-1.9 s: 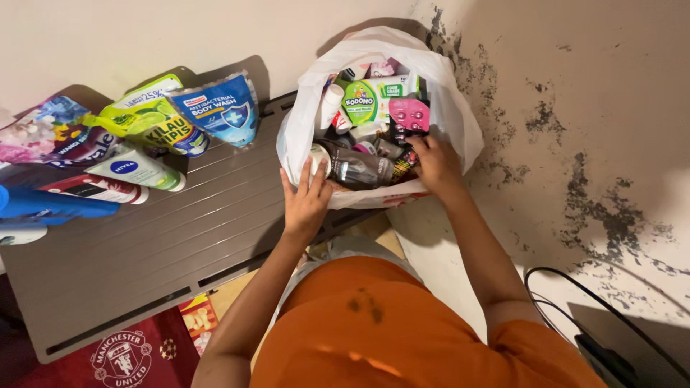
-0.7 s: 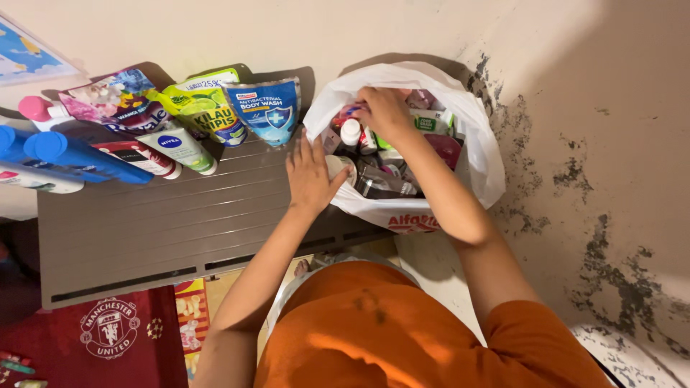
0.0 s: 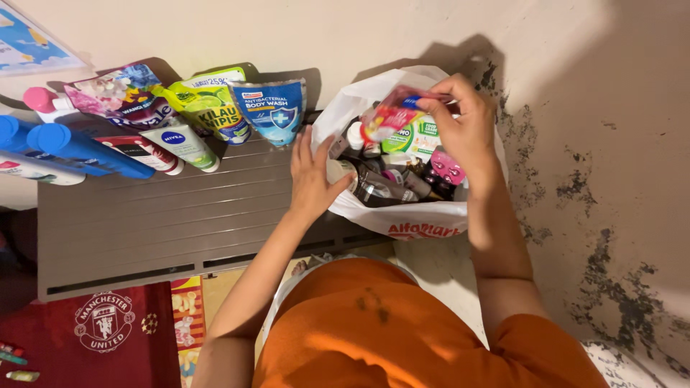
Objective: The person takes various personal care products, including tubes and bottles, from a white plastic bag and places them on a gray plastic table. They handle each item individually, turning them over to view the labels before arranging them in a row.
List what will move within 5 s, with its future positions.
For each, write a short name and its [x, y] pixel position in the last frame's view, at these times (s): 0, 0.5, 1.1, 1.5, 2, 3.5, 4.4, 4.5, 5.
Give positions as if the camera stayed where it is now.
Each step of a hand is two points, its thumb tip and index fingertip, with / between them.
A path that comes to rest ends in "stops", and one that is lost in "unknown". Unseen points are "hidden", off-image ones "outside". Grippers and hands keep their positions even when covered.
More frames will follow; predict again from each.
pink Nivea lotion tube with red cap: [392, 114] [307, 166] [261, 188] [273, 188] [265, 172] [272, 196] [261, 199] [259, 201] [247, 204]
left hand: [351, 175]/[330, 134] [293, 183]/[313, 176] [233, 204]/[275, 202] [240, 201]/[286, 203] [230, 201]/[277, 182] [207, 166]/[171, 135] [249, 195]/[207, 176] [255, 193]/[223, 171] [203, 205]/[243, 170]
right hand: [420, 100]/[430, 97] [298, 152]/[310, 104] [269, 198]/[255, 177] [274, 179]/[250, 159] [283, 245]/[261, 236] [303, 175]/[277, 202] [284, 202]/[263, 185] [281, 209]/[258, 188] [290, 269]/[255, 226]

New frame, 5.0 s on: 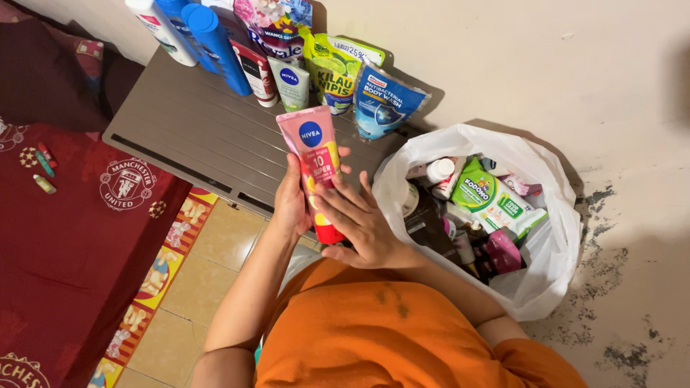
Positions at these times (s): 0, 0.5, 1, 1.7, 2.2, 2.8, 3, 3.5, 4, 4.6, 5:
pink Nivea lotion tube with red cap: [319, 174] [336, 197] [329, 186] [329, 194] [351, 195] [345, 202] [334, 179] [359, 218] [324, 173] [294, 163] [269, 141]
left hand: [286, 153]/[334, 144] [303, 169]/[352, 178] [296, 160]/[339, 164] [299, 163]/[347, 171] [332, 190]/[358, 182] [319, 171]/[364, 180] [299, 158]/[344, 158] [345, 191]/[371, 208] [287, 162]/[321, 162] [208, 114]/[191, 89] [268, 174]/[282, 158]
right hand: [321, 252]/[318, 198] [366, 159]/[376, 113] [324, 240]/[301, 209] [393, 155]/[396, 163] [301, 253]/[281, 209] [383, 150]/[393, 114] [330, 240]/[318, 217] [342, 179]/[342, 128] [324, 216]/[347, 157] [298, 203]/[319, 149] [274, 162]/[282, 150]

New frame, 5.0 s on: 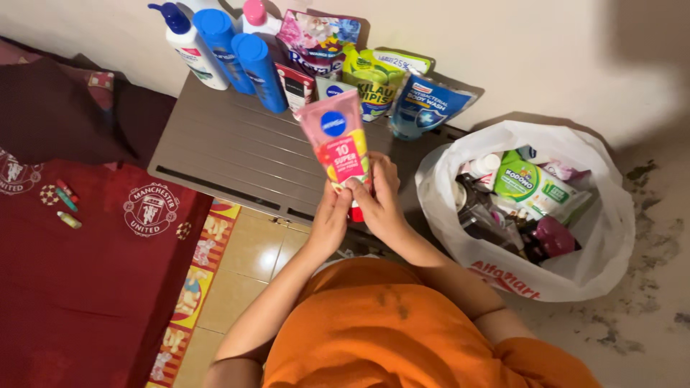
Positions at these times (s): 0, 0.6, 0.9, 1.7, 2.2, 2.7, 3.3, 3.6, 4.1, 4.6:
pink Nivea lotion tube with red cap: [344, 157] [315, 192] [282, 166] [292, 178] [329, 190] [275, 177] [313, 200] [316, 224] [310, 207] [322, 233]
left hand: [347, 189]/[353, 172] [303, 217]/[317, 211] [268, 198]/[284, 182] [276, 210]/[288, 179] [286, 222]/[282, 189] [279, 217]/[263, 184] [271, 217]/[295, 203] [274, 233]/[298, 219] [305, 257]/[308, 233] [304, 275]/[308, 243]
right hand: [354, 178]/[359, 164] [374, 131]/[377, 105] [264, 242]/[251, 233] [371, 189]/[361, 171] [336, 196]/[336, 183] [411, 184]/[416, 160] [285, 230]/[273, 191] [359, 182]/[374, 147] [303, 251]/[303, 219] [387, 189]/[373, 184]

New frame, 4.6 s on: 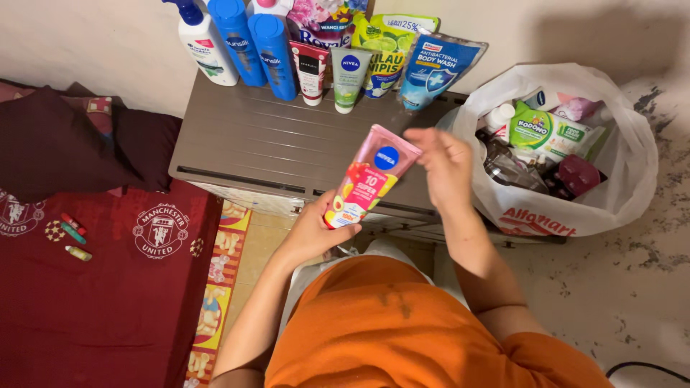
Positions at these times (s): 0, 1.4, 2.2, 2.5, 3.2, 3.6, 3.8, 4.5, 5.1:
pink Nivea lotion tube with red cap: [368, 185] [352, 176] [366, 183] [371, 187] [350, 166] [359, 181] [361, 181] [336, 150] [330, 179]
left hand: [357, 228]/[354, 199] [308, 189]/[341, 185] [363, 233]/[362, 212] [361, 236]/[360, 208] [315, 191]/[348, 194] [317, 196]/[365, 212] [322, 201]/[358, 201] [383, 204]/[363, 154] [322, 127]/[290, 85]
right hand: [426, 129]/[409, 130] [360, 174]/[352, 139] [352, 192]/[345, 172] [385, 159]/[380, 147] [347, 200]/[339, 168] [393, 148]/[383, 144] [423, 127]/[401, 121] [368, 168]/[346, 157] [356, 180]/[328, 174]

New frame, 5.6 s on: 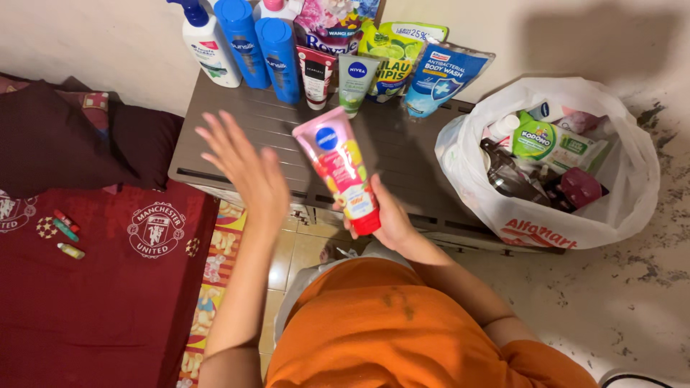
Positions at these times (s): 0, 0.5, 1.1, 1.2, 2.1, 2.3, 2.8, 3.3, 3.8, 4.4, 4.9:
pink Nivea lotion tube with red cap: [342, 172] [334, 171] [331, 182] [343, 169] [332, 167] [317, 169] [355, 206] [335, 180] [374, 179] [338, 177] [317, 168]
left hand: [269, 149]/[229, 114] [369, 211]/[361, 159] [266, 152]/[239, 119] [296, 186]/[280, 151] [335, 195]/[312, 158] [328, 189]/[308, 155] [337, 206]/[361, 227] [319, 207]/[338, 186] [359, 220]/[344, 170] [334, 213]/[310, 179] [333, 206]/[304, 171]
right hand: [379, 176]/[342, 192] [373, 178]/[348, 179] [369, 182]/[340, 193] [378, 174]/[346, 187] [356, 188]/[353, 175] [346, 202]/[345, 172] [352, 184]/[355, 129] [405, 160]/[416, 173] [359, 193]/[358, 174] [474, 140]/[470, 127] [373, 189]/[367, 166]

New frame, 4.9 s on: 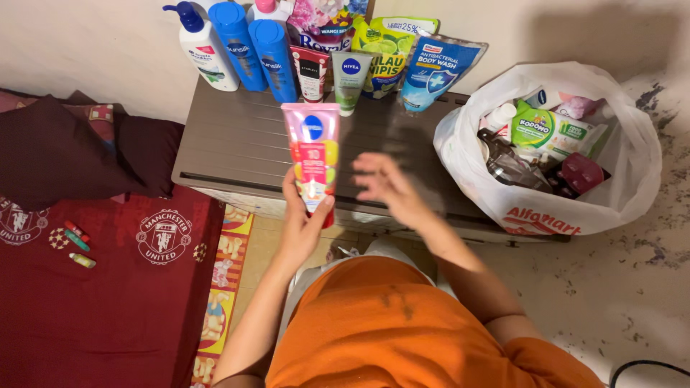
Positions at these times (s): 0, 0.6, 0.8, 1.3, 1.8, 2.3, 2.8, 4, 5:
pink Nivea lotion tube with red cap: [314, 162] [313, 176] [317, 182] [349, 154] [329, 175] [333, 160] [354, 182] [355, 202] [353, 198]
left hand: [331, 198]/[301, 165] [314, 172]/[312, 167] [293, 154]/[293, 157] [238, 164]/[248, 146] [333, 194]/[324, 144] [332, 193]/[317, 159] [323, 196]/[348, 203] [320, 201]/[344, 214] [333, 210]/[347, 200]
right hand: [371, 181]/[364, 158] [339, 220]/[322, 191] [352, 221]/[331, 202] [368, 199]/[354, 170] [367, 221]/[345, 180] [347, 202]/[347, 153] [358, 196]/[353, 189] [403, 142]/[393, 134] [376, 165]/[370, 131]

